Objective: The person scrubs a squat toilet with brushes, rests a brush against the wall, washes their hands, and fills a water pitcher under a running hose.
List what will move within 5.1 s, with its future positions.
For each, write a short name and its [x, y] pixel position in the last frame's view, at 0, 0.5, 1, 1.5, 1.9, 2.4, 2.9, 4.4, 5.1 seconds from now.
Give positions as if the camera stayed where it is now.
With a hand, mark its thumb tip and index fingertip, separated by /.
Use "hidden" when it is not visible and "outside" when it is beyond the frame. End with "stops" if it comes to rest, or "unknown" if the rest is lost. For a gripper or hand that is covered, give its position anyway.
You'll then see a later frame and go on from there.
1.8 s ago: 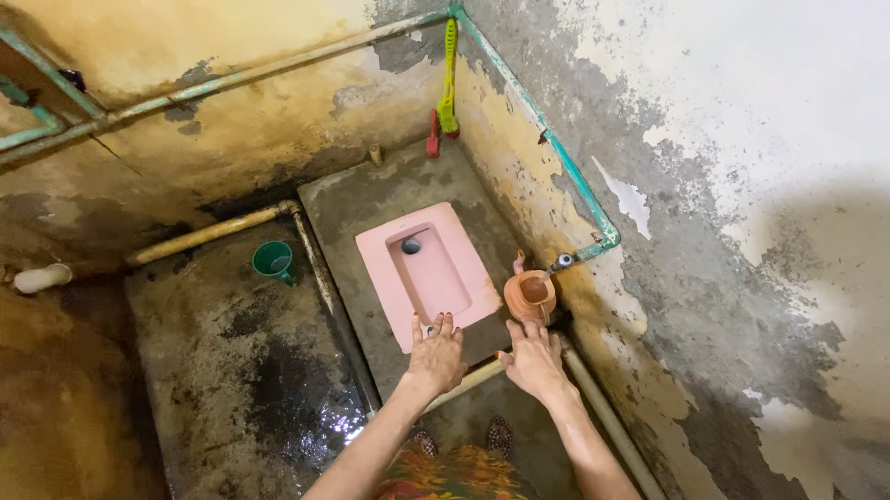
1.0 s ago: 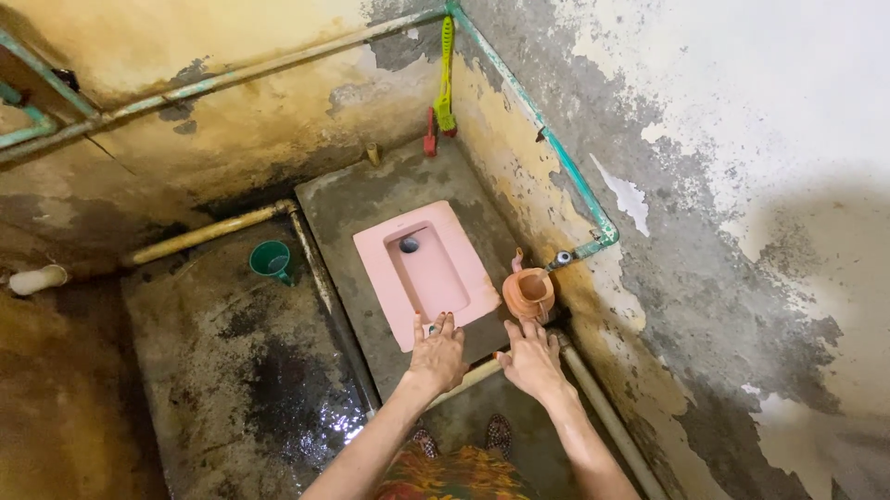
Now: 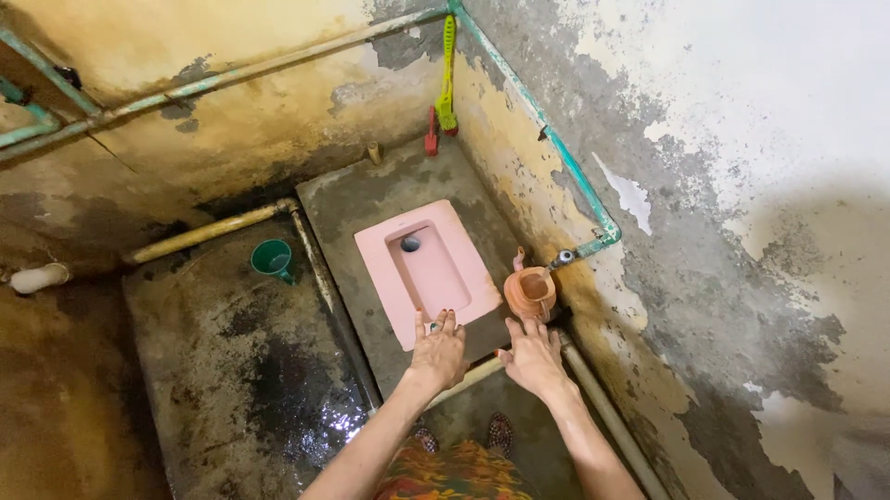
left hand: [464, 364]/[457, 326] [467, 368]/[458, 329] [467, 367]/[457, 330] [468, 368]/[457, 331] [467, 367]/[457, 331] [464, 364]/[456, 328] [468, 365]/[459, 319] [505, 316]/[504, 294] [506, 305]/[506, 285]
right hand: [505, 354]/[512, 319] [503, 355]/[510, 319] [501, 355]/[509, 321] [501, 356]/[508, 321] [498, 355]/[506, 321] [498, 353]/[508, 318] [514, 347]/[523, 314] [522, 304]/[525, 287] [516, 297]/[519, 278]

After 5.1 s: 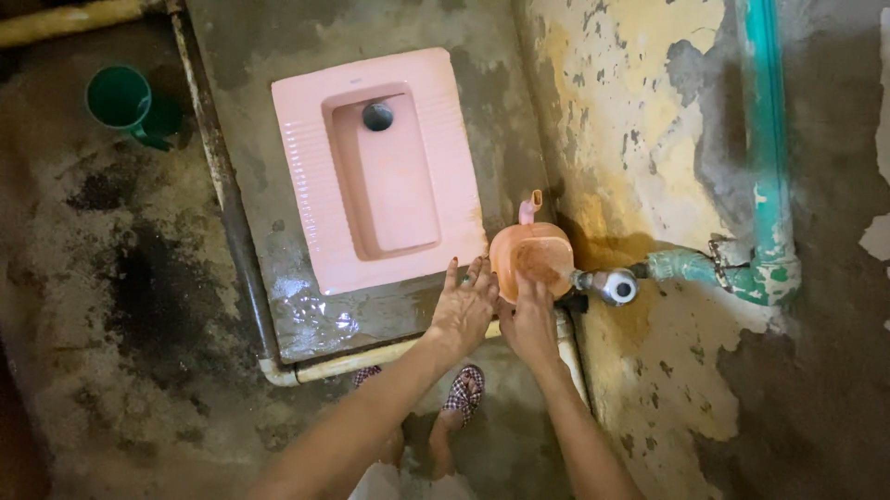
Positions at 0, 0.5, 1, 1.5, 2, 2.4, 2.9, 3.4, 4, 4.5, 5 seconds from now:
orange water pitcher: [531, 260] [531, 260] [531, 260] [530, 255] [508, 253] [475, 274] [409, 293] [287, 247] [312, 211] [467, 234] [542, 227]
left hand: [480, 315]/[492, 274] [492, 307]/[502, 268] [504, 303]/[511, 267] [500, 303]/[509, 267] [458, 292]/[462, 254] [424, 272]/[423, 231] [366, 237]/[366, 219] [342, 194]/[329, 166] [378, 194]/[372, 179] [425, 235]/[425, 218] [490, 276]/[486, 238]
right hand: [504, 304]/[518, 270] [510, 298]/[528, 270] [517, 291]/[537, 272] [533, 286]/[532, 296] [519, 244]/[524, 246] [478, 219]/[482, 232] [405, 211]/[404, 221] [369, 214]/[368, 221] [378, 189]/[376, 207] [480, 222]/[483, 235] [553, 250]/[546, 257]

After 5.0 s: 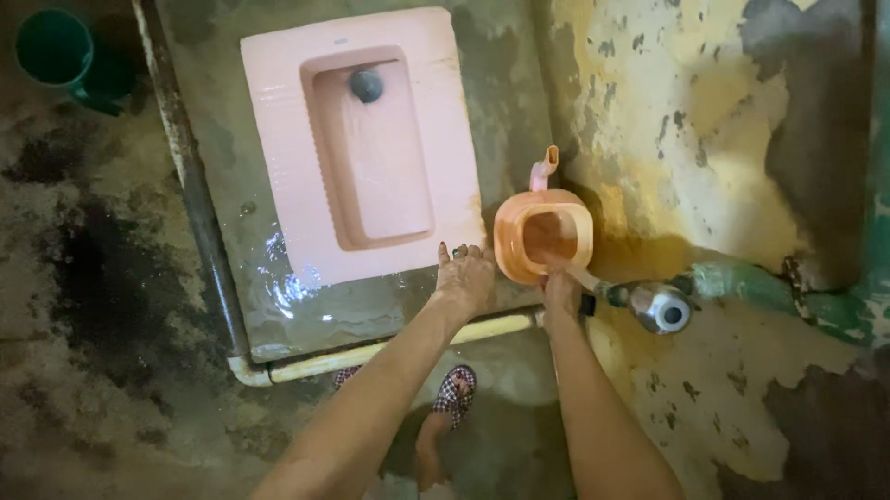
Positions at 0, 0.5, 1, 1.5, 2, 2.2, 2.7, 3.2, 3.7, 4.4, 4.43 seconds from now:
left hand: [485, 295]/[482, 250] [486, 309]/[484, 271] [434, 291]/[440, 239] [378, 307]/[392, 241] [275, 448]/[299, 304] outside/[239, 398] unknown
right hand: [554, 265]/[545, 271] [549, 281]/[553, 271] [465, 272]/[492, 243] [436, 282]/[478, 238] [416, 415]/[485, 307] outside/[508, 413] unknown

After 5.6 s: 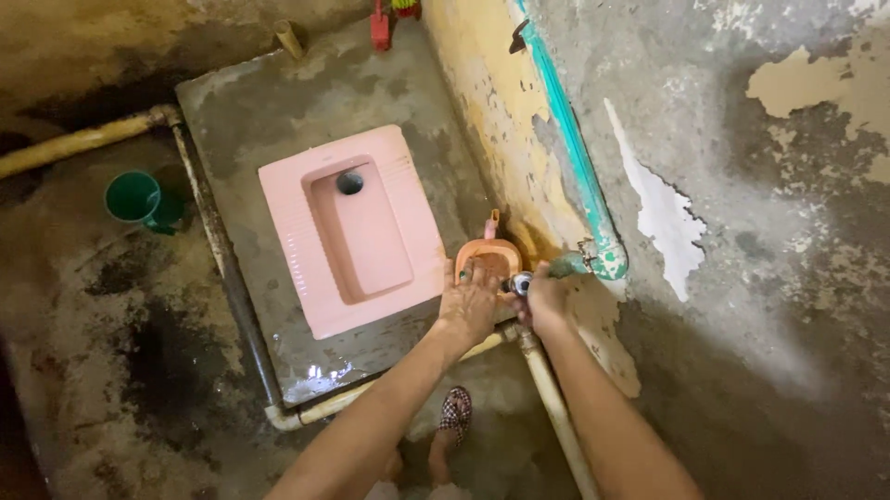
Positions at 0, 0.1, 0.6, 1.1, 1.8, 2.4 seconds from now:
right hand: [534, 265]/[548, 273] [525, 284]/[533, 266] [535, 277]/[544, 263] [516, 270]/[528, 293] [520, 263]/[525, 287] [508, 278]/[520, 272]

